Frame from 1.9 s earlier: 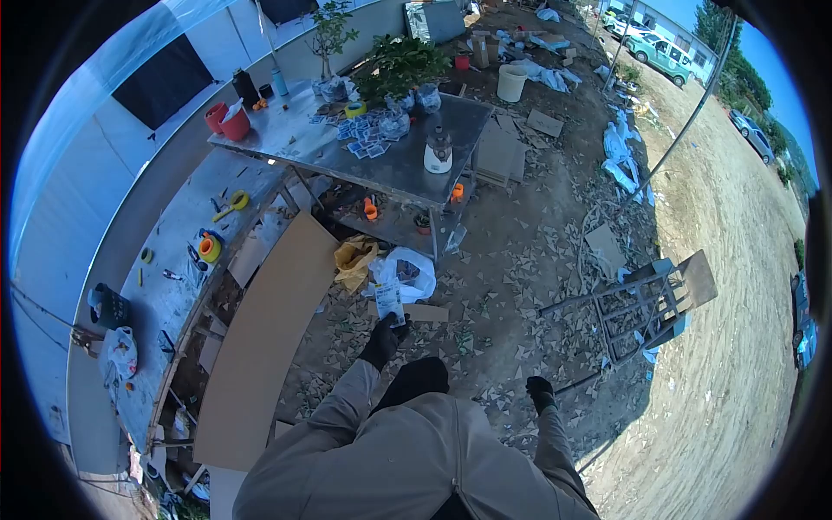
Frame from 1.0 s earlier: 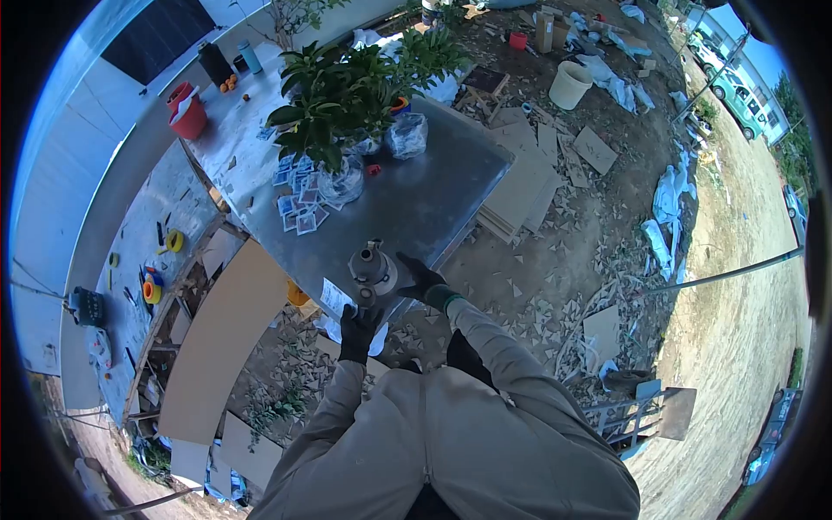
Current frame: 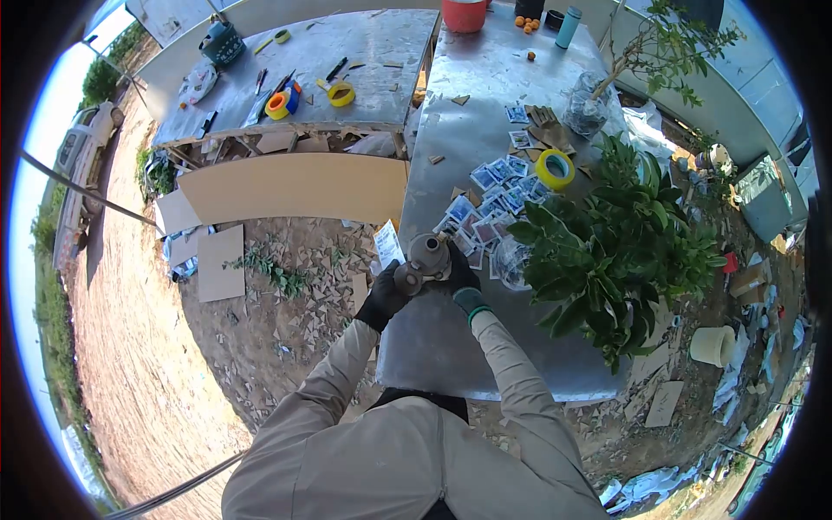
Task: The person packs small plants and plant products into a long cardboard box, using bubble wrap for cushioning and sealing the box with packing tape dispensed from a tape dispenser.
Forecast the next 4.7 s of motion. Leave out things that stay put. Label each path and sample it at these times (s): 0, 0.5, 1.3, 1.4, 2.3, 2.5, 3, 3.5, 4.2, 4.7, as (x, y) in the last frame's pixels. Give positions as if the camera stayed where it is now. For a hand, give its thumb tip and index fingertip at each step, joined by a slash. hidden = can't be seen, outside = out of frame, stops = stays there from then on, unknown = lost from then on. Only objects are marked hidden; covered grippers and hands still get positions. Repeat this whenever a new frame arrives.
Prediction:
white shipping label: (387, 243) (433, 160) (583, 404) (621, 385) (662, 361) (650, 352) (654, 352) (674, 361) (708, 481) outside
white pump spray bottle: (426, 261) (464, 174) hidden hidden hidden hidden hidden (476, 143) stops
creased cardboard sheet: (602, 370) (602, 370) (602, 370) (602, 370) (602, 370) (602, 370) (609, 302) (657, 342) (697, 461) hidden
left hand: (396, 262)/(414, 262) (460, 186)/(457, 174) (555, 389)/(560, 386) (591, 376)/(594, 372) (644, 356)/(646, 347) (637, 348)/(636, 338) (637, 351)/(635, 343) (654, 364)/(649, 364) (700, 483)/(690, 488) unknown
right hand: (424, 284)/(444, 235) (463, 259)/(477, 237) (594, 403)/(597, 397) (604, 403)/(608, 398) (569, 427)/(572, 424) (559, 400)/(560, 400) (579, 388)/(571, 392) (642, 441)/(637, 440) (638, 510)/(641, 497) unknown

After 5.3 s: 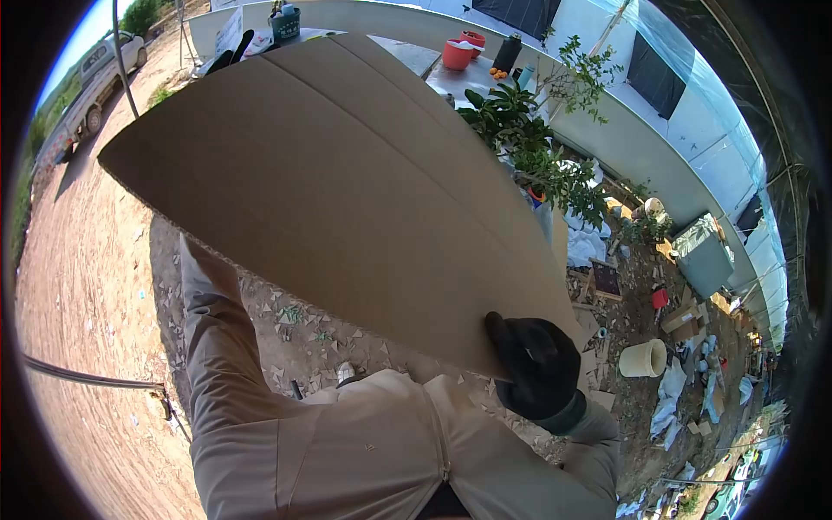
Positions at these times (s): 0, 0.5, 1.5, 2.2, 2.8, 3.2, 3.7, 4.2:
white shipping label: (229, 32) (266, 140) (305, 230) (352, 179) (428, 134) stops
creased cardboard sheet: (364, 201) (380, 237) (423, 289) (441, 255) (437, 243) stops
left hand: (235, 53)/(268, 35) (249, 154)/(271, 161) (298, 235)/(303, 238) (345, 184)/(344, 187) (428, 138)/(425, 140) (404, 145)/(399, 135) (394, 185)/(399, 178) (394, 183)/(398, 177)
right hand: (500, 353)/(493, 315) (351, 379)/(345, 352) (456, 312)/(464, 295) (449, 225)/(459, 211) (452, 222)/(460, 207) (452, 220)/(460, 205) (444, 154)/(446, 149) (458, 148)/(461, 151)

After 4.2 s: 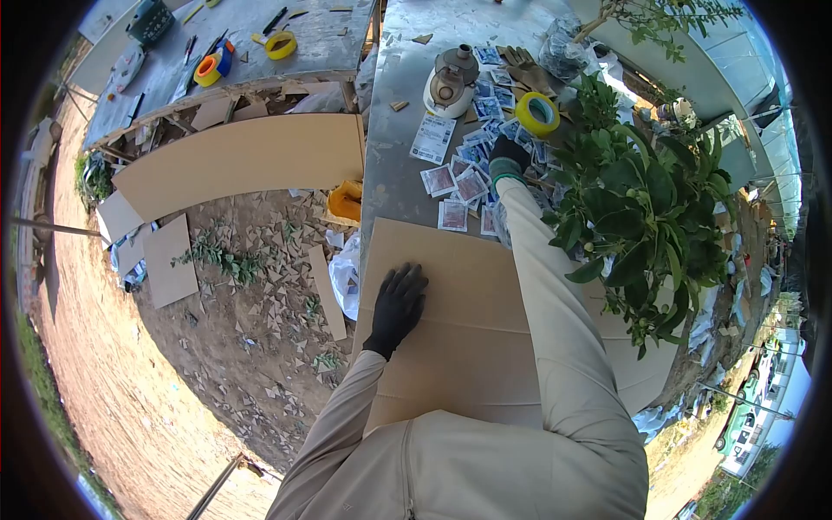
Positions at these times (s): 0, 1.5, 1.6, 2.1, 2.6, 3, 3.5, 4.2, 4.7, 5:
leafy sapling with wrapped root ball: (618, 221) (640, 272) (629, 312) (496, 372) (481, 362) (492, 367) stops
red and black utility knife: (545, 234) (545, 234) (545, 234) (545, 234) (545, 234) (542, 238) (543, 241) (573, 297) (524, 453) (538, 483)
left hand: (420, 297)/(423, 282) (470, 342)/(479, 317) (468, 340)/(477, 315) (346, 331)/(349, 315) (433, 373)/(437, 355) (470, 395)/(476, 359) (526, 424)/(567, 381) (527, 413)/(560, 368) stops
right hand: (497, 146)/(500, 145) (623, 239)/(607, 235) (618, 293)/(600, 295) (472, 364)/(460, 369) (444, 354)/(430, 352) (543, 263)/(554, 243) (554, 273)/(560, 255) (588, 311)/(591, 304) (529, 456)/(533, 456) (554, 474)/(550, 476)

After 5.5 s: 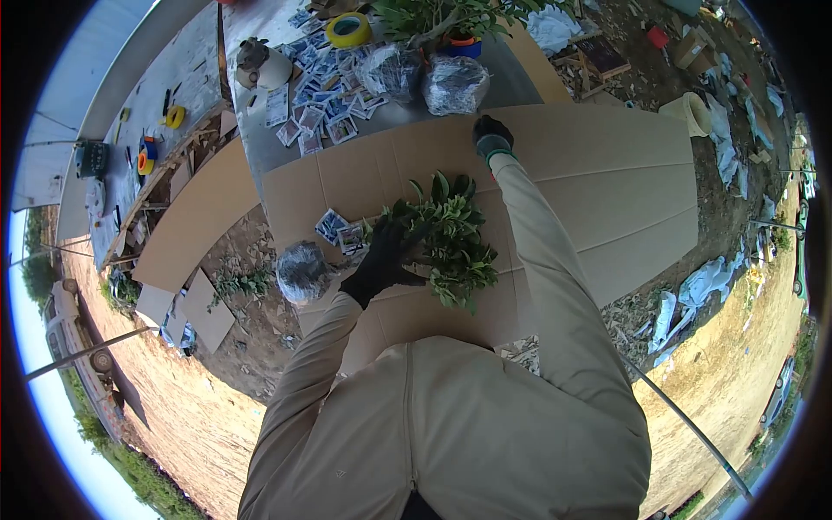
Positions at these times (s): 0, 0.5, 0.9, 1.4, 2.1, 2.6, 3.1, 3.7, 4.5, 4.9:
creased cardboard sheet: (468, 214) (468, 214) (468, 214) (468, 214) (392, 242) (402, 261) stops
red and black utility knife: (484, 126) (511, 210) (561, 380) (556, 252) (544, 322) (527, 303) (365, 357) (321, 320) (295, 259) (312, 279)
left hand: (425, 284)/(428, 222) (421, 282)/(426, 221) (424, 285)/(427, 223) (417, 296)/(407, 247) (318, 330)/(307, 326) (323, 350)/(313, 346) (275, 319)/(269, 309) (325, 299)/(324, 276) (323, 297)/(323, 269) (322, 296)/(324, 269)
right hand: (477, 119)/(483, 121) (492, 187)/(494, 191) (565, 358)/(560, 361) (541, 256)/(559, 240) (541, 305)/(540, 303) (512, 295)/(518, 281) (333, 345)/(337, 347) (303, 315)/(305, 314) (287, 262)/(288, 265) (301, 260)/(302, 265)

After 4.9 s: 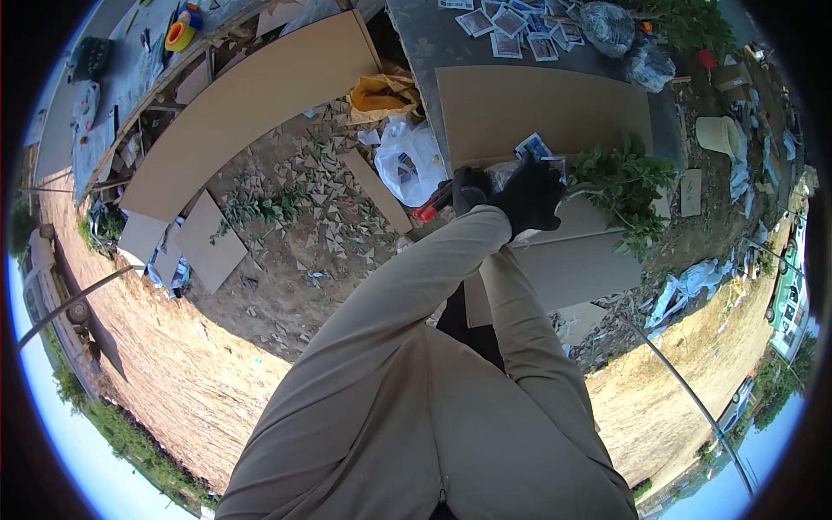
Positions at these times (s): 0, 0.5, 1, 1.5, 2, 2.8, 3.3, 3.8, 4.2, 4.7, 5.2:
creased cardboard sheet: (546, 188) (546, 188) (551, 180) (537, 173) stops
leafy sapling with wrapped root ball: (585, 192) (585, 192) (585, 192) (558, 183) (555, 182) (553, 185) (566, 194) (561, 196) (559, 200) (561, 189) (567, 185)
red and black utility knife: (435, 201) (466, 286) (582, 60) stops
blue and orange tape dispenser: (645, 31) (645, 31) (645, 31) (645, 31) (645, 31) (645, 31) (645, 31) (639, 32) (642, 35) (699, 86) (483, 124)
left hand: (554, 222)/(553, 190) (577, 195)/(581, 162) (490, 263)/(475, 260) (470, 248)/(456, 251) (464, 238)/(452, 240) (383, 216)/(375, 204) (507, 189)/(486, 172) (497, 189)/(471, 181) (492, 191)/(467, 181) (486, 184)/(470, 173) (408, 169)/(437, 150)
right hand: (473, 173)/(465, 180) (450, 253)/(447, 264) (565, 144)/(554, 101) (510, 227)/(513, 154) (509, 226)/(515, 152) (512, 230)/(513, 156) (604, 161)/(602, 139) (644, 30)/(642, 18) (653, 44)/(648, 30) (715, 97)/(710, 79) (486, 86)/(476, 91)

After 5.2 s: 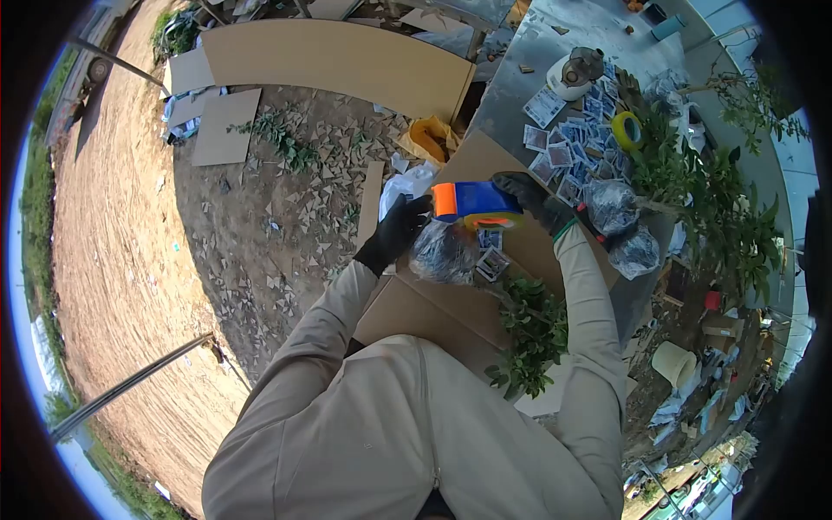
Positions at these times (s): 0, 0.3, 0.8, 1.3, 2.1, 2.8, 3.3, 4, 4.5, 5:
creased cardboard sheet: (487, 273) (487, 273) (487, 273) (487, 273) (487, 273) (487, 273) (487, 273) (487, 273) (487, 273) (466, 296)
blue and orange tape dispenser: (476, 204) (446, 184) (424, 182) (492, 217) (388, 305) (497, 210) (520, 235) (509, 355) (629, 331) (625, 332)
left hand: (402, 194)/(432, 199) (397, 183)/(428, 184) (414, 201)/(417, 199) (417, 229)/(407, 229) (380, 304)/(399, 261) (520, 220)/(536, 221) (473, 270)/(481, 261) (470, 283)/(484, 265) (432, 381)/(460, 371) (431, 394)/(458, 389)
right hand: (497, 180)/(489, 179) (460, 163)/(462, 166) (447, 208)/(431, 169) (505, 210)/(497, 194) (396, 314)/(375, 312) (522, 222)/(511, 216) (528, 223)/(519, 215) (503, 379)/(523, 348) (621, 323)/(631, 312) (573, 272)/(591, 261)

